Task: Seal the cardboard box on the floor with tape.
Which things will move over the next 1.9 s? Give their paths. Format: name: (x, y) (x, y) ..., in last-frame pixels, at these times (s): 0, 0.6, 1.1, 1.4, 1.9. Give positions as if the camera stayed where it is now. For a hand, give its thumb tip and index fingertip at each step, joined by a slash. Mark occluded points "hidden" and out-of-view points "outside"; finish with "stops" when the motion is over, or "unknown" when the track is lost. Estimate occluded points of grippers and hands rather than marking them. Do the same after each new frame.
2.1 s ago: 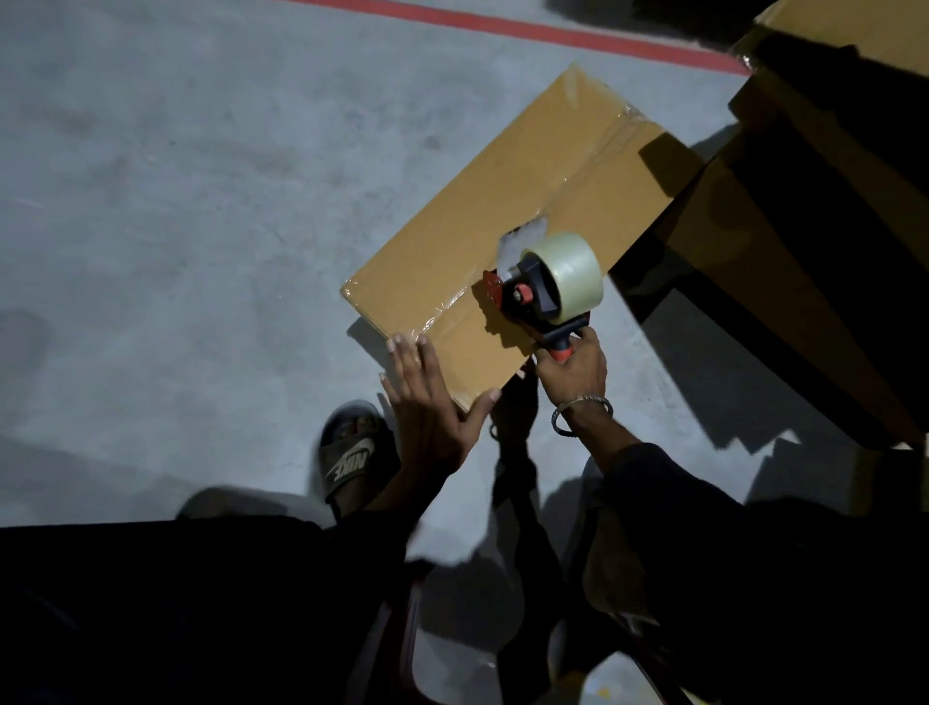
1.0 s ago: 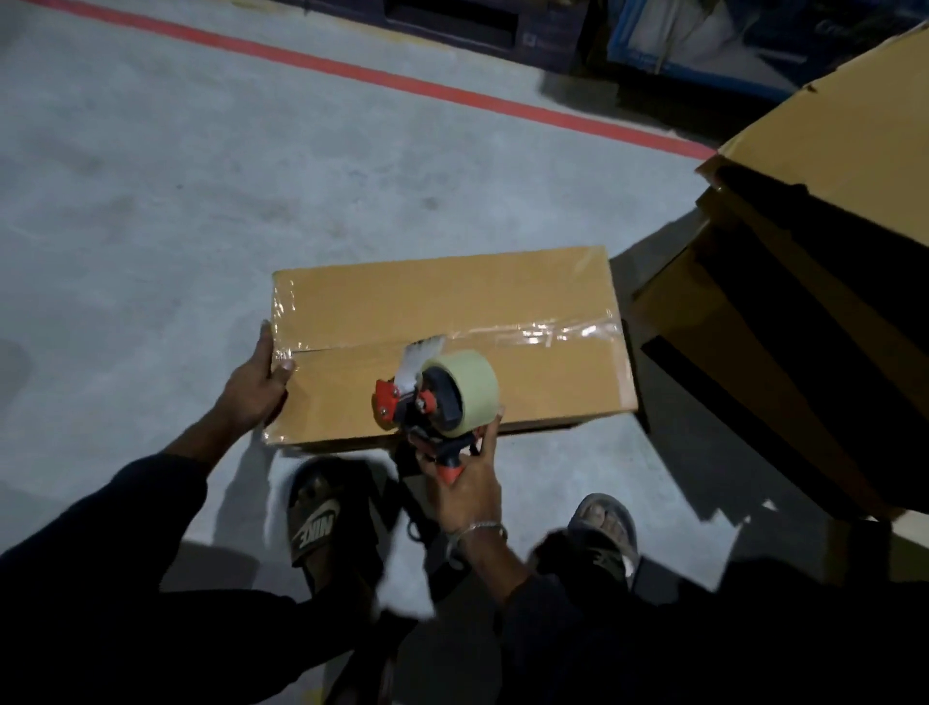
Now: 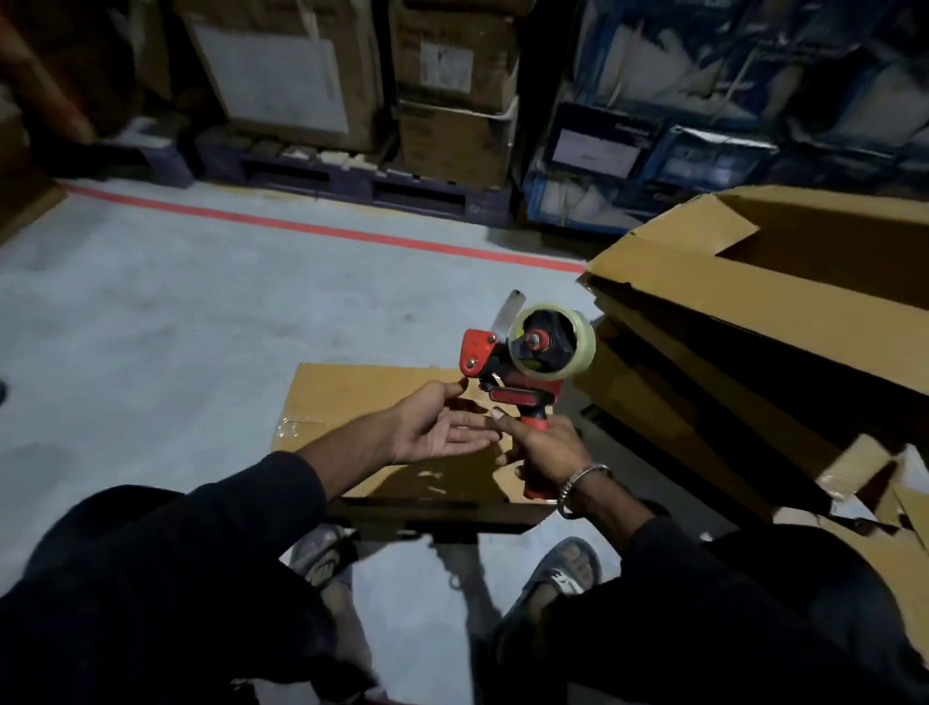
red tape dispenser: (525, 363) (588, 353) (580, 361) (572, 371) (555, 369)
left hand: (461, 390)/(487, 421) (541, 379)/(543, 379) (511, 366)/(496, 371) (476, 366)/(484, 432) (491, 387)/(499, 406)
right hand: (495, 415)/(504, 443) (544, 380)/(543, 416) (536, 389)/(534, 424) (532, 406)/(539, 435) (523, 410)/(526, 442)

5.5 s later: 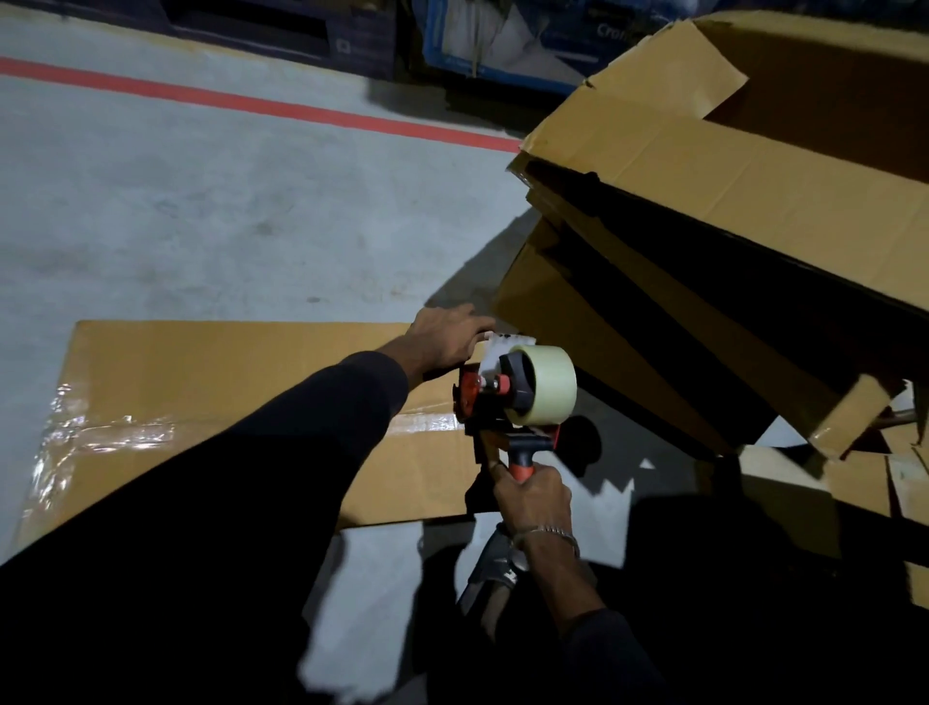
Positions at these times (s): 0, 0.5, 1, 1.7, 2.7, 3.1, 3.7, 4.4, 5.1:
red tape dispenser: (514, 395) (514, 467) (522, 530) (523, 528) (516, 555) (550, 547) (600, 536) (632, 454) (613, 452)
left hand: (483, 334)/(487, 331) (486, 331)/(486, 330) (486, 338)/(490, 330) (488, 479)/(499, 453) (502, 465)/(495, 462) (503, 460)/(497, 457) (523, 514)/(504, 463) (477, 524)/(501, 490) (499, 374)/(483, 361)
right hand: (485, 458)/(500, 489) (489, 530)/(495, 554) (507, 611)/(524, 623) (511, 612)/(525, 629) (490, 638)/(485, 655) unknown

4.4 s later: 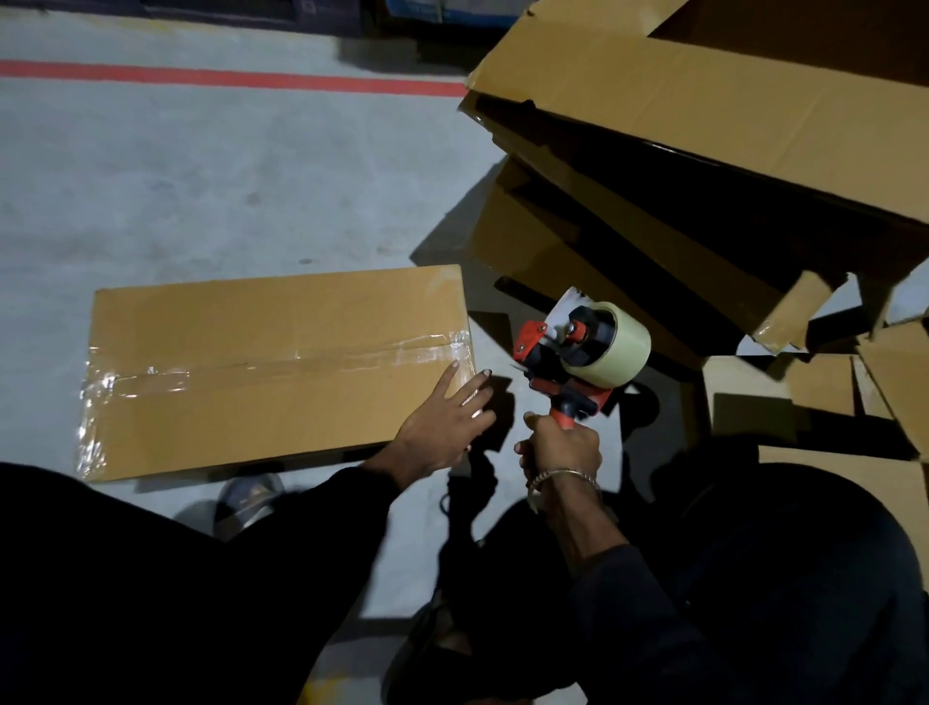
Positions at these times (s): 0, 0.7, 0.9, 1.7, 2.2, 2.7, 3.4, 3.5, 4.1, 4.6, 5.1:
taped brown cardboard box: (279, 369) (279, 369) (279, 369) (279, 369) (279, 369) (279, 369) (279, 369) (279, 369) (279, 369) (279, 369) (258, 412)
red tape dispenser: (578, 356) (557, 355) (516, 325) (233, 349) outside (88, 443) (81, 446) stops
left hand: (462, 442)/(481, 412) (468, 306)/(457, 298) (439, 298)/(422, 318) (56, 451)/(47, 440) outside outside (94, 468)/(100, 454) (109, 472)/(112, 460) unknown
right hand: (531, 417)/(528, 434) (514, 422)/(510, 437) (490, 388)/(493, 428) (262, 433)/(290, 408) (22, 540)/(43, 516) (80, 515)/(122, 472) (60, 407)/(90, 391) (59, 371)/(107, 360) unknown

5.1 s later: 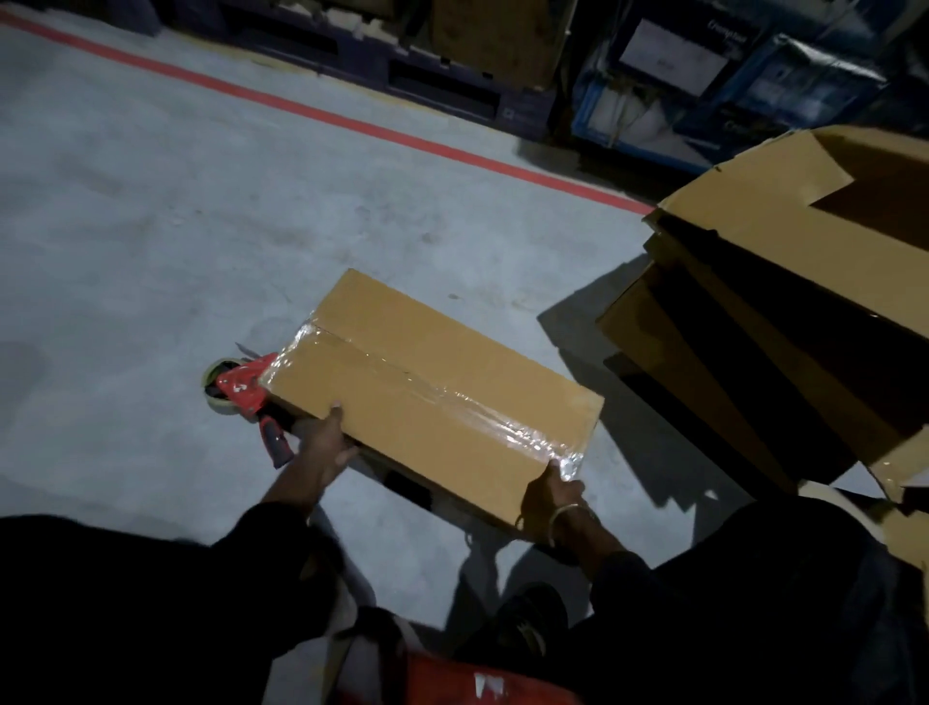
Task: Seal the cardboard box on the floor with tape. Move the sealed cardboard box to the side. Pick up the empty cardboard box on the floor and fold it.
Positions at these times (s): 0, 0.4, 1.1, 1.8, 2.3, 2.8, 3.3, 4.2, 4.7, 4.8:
taped brown cardboard box: (433, 400) (429, 405) (486, 373) (321, 126) (289, 125) (283, 147) (280, 139) stops
empty cardboard box with loose flaps: (813, 233) (813, 233) (813, 233) (813, 233) (813, 233) (813, 233) (813, 233) (858, 266) (855, 281) (864, 281)
left hand: (339, 401)/(341, 419) (441, 462)/(417, 484) (463, 392)/(443, 389) (237, 150)/(232, 110) (213, 98)/(201, 80) (242, 140)/(237, 128) (366, 249)/(368, 223) (898, 383)/(881, 394) (912, 381)/(875, 357) (919, 374)/(898, 357)
right hand: (551, 462)/(563, 486) (542, 440)/(582, 411) (549, 374)/(588, 386) (339, 184)/(377, 181) (290, 150)/(331, 131) (278, 166)/(303, 135) (409, 238)/(427, 224) outside outside outside

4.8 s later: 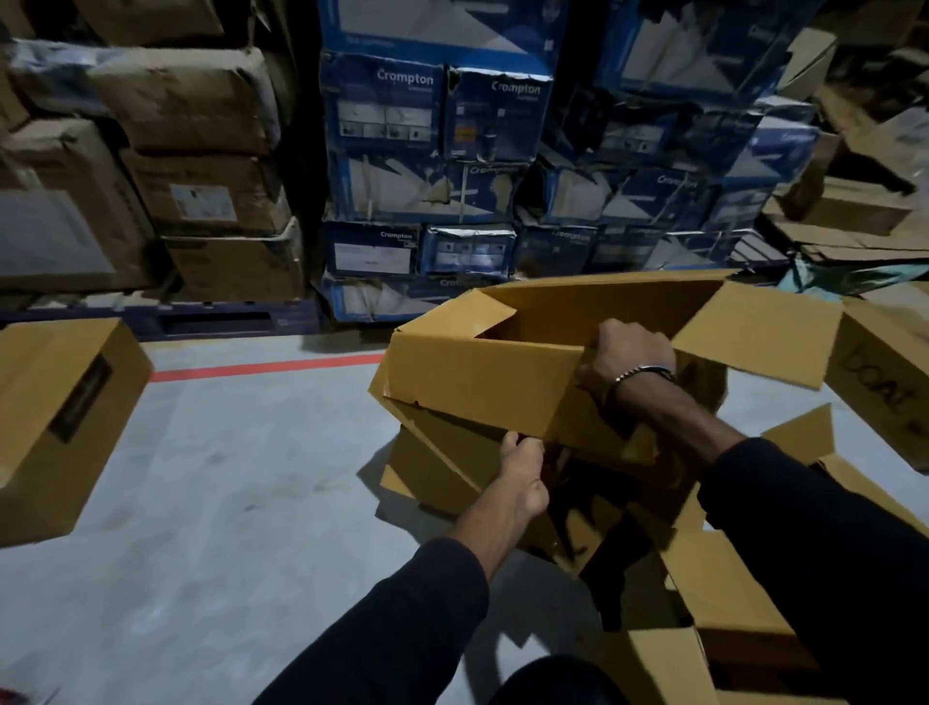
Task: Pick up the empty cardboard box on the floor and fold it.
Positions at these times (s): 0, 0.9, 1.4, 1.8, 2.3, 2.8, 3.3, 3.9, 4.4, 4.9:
empty cardboard box with loose flaps: (573, 356) (291, 257) (213, 489) (194, 618) (184, 629) (174, 601) (187, 587) (211, 575) (222, 572) (188, 583)
left hand: (544, 446)/(538, 434) (59, 411)/(71, 375) outside outside outside outside outside outside outside outside
right hand: (587, 363)/(601, 358) (5, 355)/(24, 306) outside (64, 696)/(126, 657) (271, 633)/(358, 606) (250, 671)/(258, 688) outside/(244, 667) (257, 674)/(263, 665) (338, 592)/(360, 607) outside/(230, 669)

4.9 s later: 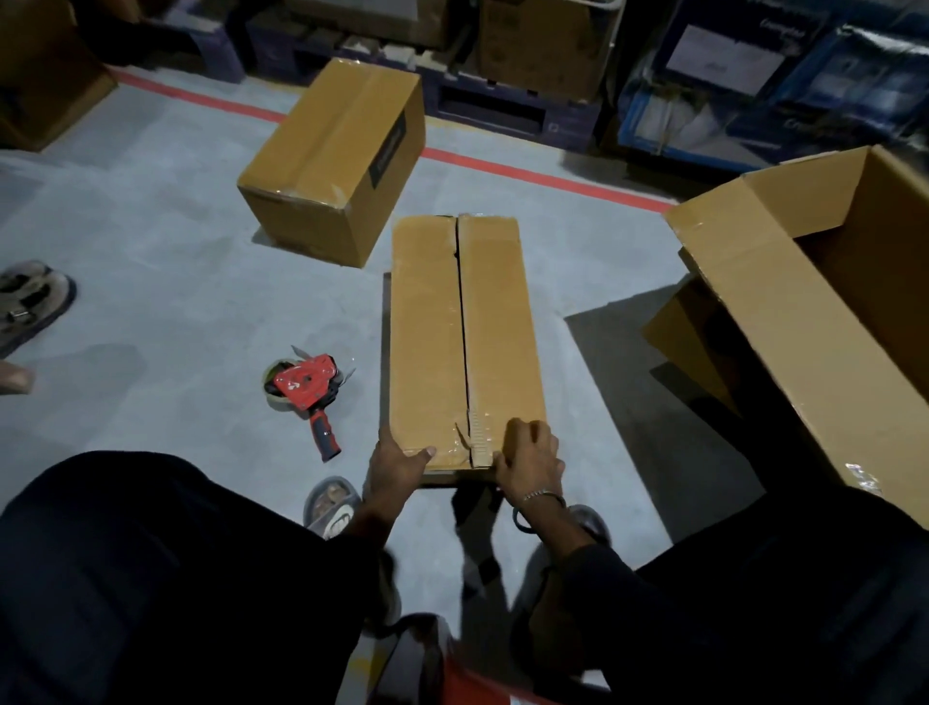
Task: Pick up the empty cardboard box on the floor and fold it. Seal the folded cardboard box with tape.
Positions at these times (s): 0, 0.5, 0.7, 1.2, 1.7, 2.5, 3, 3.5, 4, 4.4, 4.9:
red tape dispenser: (306, 387) (306, 387) (306, 387) (306, 387) (303, 381) (467, 231) (612, 319) (609, 386) (613, 387) (597, 288) (582, 241)
empty cardboard box with loose flaps: (464, 346) (497, 357) (499, 355) (503, 371) (503, 371) (503, 371) (498, 374) (485, 423) (524, 404) stops
left hand: (437, 451)/(392, 425) (451, 476)/(416, 436) (436, 466)/(417, 430) (278, 360)/(265, 334) (281, 412)/(276, 391) (388, 327)/(372, 325) (458, 384)/(422, 368) (451, 458)/(413, 433) (490, 391)/(469, 408) (522, 257)/(523, 312) (508, 253)/(515, 258)
right hand: (500, 451)/(519, 429) (508, 479)/(562, 472) (513, 464)/(562, 443) (331, 406)/(347, 396) (309, 435)/(328, 413) (465, 288)/(479, 297) (569, 358)/(561, 342) (559, 422)/(549, 403) (568, 448)/(544, 426) (580, 372)/(556, 358) (567, 311)/(563, 301)

